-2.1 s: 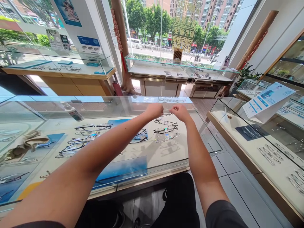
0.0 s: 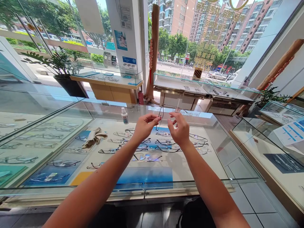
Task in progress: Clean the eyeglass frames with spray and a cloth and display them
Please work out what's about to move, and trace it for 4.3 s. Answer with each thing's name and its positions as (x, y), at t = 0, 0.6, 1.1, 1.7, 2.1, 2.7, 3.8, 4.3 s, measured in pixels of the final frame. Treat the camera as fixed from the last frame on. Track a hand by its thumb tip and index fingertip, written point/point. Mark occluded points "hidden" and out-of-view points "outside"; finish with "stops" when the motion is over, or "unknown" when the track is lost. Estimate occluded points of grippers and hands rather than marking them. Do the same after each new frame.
thin metal-rimmed eyeglasses: (164, 115) (162, 116) (152, 114) (162, 117) (164, 117) (171, 116) (168, 118) (163, 122)
small spray bottle: (124, 116) (124, 116) (124, 116) (124, 116) (124, 116) (126, 115) (147, 120) (152, 121)
left hand: (161, 118)/(160, 120) (162, 118)/(161, 120) (154, 112)/(152, 113) (163, 120)/(161, 121) (163, 119)/(164, 119) (131, 118)/(125, 112) (146, 105)/(151, 122) (155, 113)/(156, 124)
right hand: (170, 120)/(169, 114) (167, 122)/(165, 116) (170, 120)/(170, 123) (159, 126)/(159, 119) (161, 125)/(161, 118) (165, 123)/(164, 118) (165, 121)/(162, 126) (162, 124)/(159, 131)

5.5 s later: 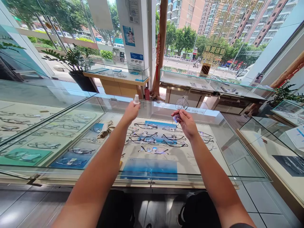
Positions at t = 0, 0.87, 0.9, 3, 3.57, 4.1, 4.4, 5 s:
thin metal-rimmed eyeglasses: (180, 110) (178, 112) (178, 112) (177, 113) (177, 113) (173, 116) (172, 115) (169, 116)
beige cleaning cloth: (106, 130) (106, 130) (106, 130) hidden (166, 110) (168, 110) (168, 114) (172, 117)
right hand: (179, 110)/(174, 114) (176, 113)/(172, 116) (176, 113)/(172, 116) (174, 114)/(170, 117) (175, 113)/(171, 117) (170, 116)/(167, 120) (169, 117)/(167, 122) (168, 120)/(166, 125)

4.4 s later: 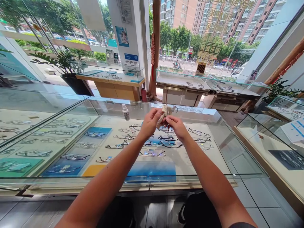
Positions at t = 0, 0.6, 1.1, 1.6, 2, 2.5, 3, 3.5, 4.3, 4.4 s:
thin metal-rimmed eyeglasses: (168, 116) (165, 117) (165, 120) (166, 118) (165, 118) (164, 119) (161, 120) (161, 120) (172, 113) (171, 113)
beige cleaning cloth: (162, 115) (167, 118) (170, 116) (168, 116) (167, 117) (167, 118) (166, 119) (166, 119) (167, 128) (167, 129)
left hand: (162, 111)/(162, 114) (164, 112)/(163, 116) (166, 117)/(165, 113) (164, 114)/(164, 114) (167, 117)/(163, 115) (161, 110)/(161, 116) (161, 109)/(160, 117) (161, 109)/(160, 117) (169, 117)/(173, 122) (170, 117)/(174, 124)
right hand: (165, 118)/(163, 123) (163, 121)/(162, 127) (166, 121)/(163, 126) (167, 119)/(165, 125) (164, 122)/(162, 126) (165, 121)/(163, 126) (162, 123)/(161, 128) (161, 123)/(159, 128) (173, 113)/(168, 116) (172, 114)/(167, 116)

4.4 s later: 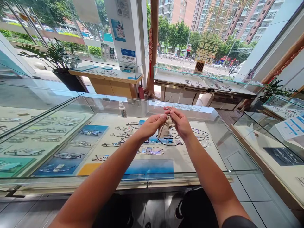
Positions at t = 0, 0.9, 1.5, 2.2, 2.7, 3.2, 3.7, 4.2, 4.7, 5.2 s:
thin metal-rimmed eyeglasses: (169, 111) (170, 110) (169, 111) (169, 111) (170, 110) (178, 109) (177, 107) (178, 107) (188, 105) (182, 105)
beige cleaning cloth: (165, 127) (166, 123) (166, 126) (165, 126) (167, 123) (161, 117) (159, 111) (169, 116) (166, 125) (147, 128)
left hand: (168, 115)/(172, 122) (173, 124)/(173, 118) (167, 113)/(168, 118) (167, 113)/(168, 118) (171, 121)/(172, 118) (154, 102)/(158, 111) (154, 103)/(157, 104) (173, 119)/(176, 112) (165, 115)/(167, 120) unknown
right hand: (170, 111)/(165, 114) (170, 111)/(167, 115) (168, 112)/(164, 113) (167, 113)/(163, 112) (170, 111)/(165, 112) (178, 107)/(175, 108) (175, 108)/(172, 109) (174, 112)/(171, 112) (187, 104)/(184, 104) (184, 106)/(181, 109)

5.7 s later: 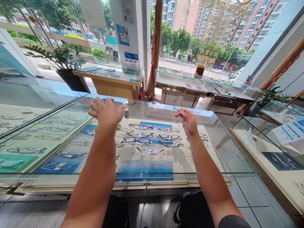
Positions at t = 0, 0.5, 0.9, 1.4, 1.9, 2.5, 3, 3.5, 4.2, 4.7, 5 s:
thin metal-rimmed eyeglasses: (178, 110) (171, 119) (170, 118) (165, 108) stops
beige cleaning cloth: (130, 131) (108, 133) stops
left hand: (130, 102)/(116, 102) (169, 121)/(166, 106) (169, 120)/(162, 107) (161, 110)/(148, 101) (161, 111)/(150, 102) (160, 110)/(152, 101) (160, 110)/(152, 103) stops
right hand: (181, 112)/(178, 116) (173, 118)/(173, 124) (174, 117)/(173, 121) (171, 117)/(180, 107) (173, 114)/(179, 108) stops

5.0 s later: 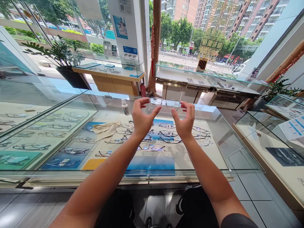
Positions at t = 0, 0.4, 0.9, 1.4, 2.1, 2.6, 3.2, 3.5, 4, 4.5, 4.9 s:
thin metal-rimmed eyeglasses: (164, 103) (164, 104) (164, 103) (164, 103) (165, 105) (164, 104) (165, 105) (165, 105) (165, 106) (165, 110) (168, 113)
left hand: (162, 107)/(149, 100) (162, 108)/(147, 99) (160, 107)/(148, 97) (161, 108)/(148, 99) (162, 109)/(148, 99) (161, 108)/(148, 97) (162, 109)/(150, 99) (162, 109)/(153, 99) (164, 111)/(154, 99) (167, 116)/(159, 102) (167, 118)/(160, 102)
right hand: (173, 109)/(179, 103) (183, 106)/(181, 103) (183, 106)/(181, 106) (183, 105)/(180, 106) (182, 105)/(178, 106) (182, 105)/(181, 104) (183, 104)/(181, 107) (182, 105)/(180, 106) (179, 106)/(176, 105) (170, 111)/(169, 113) (170, 114)/(170, 116)

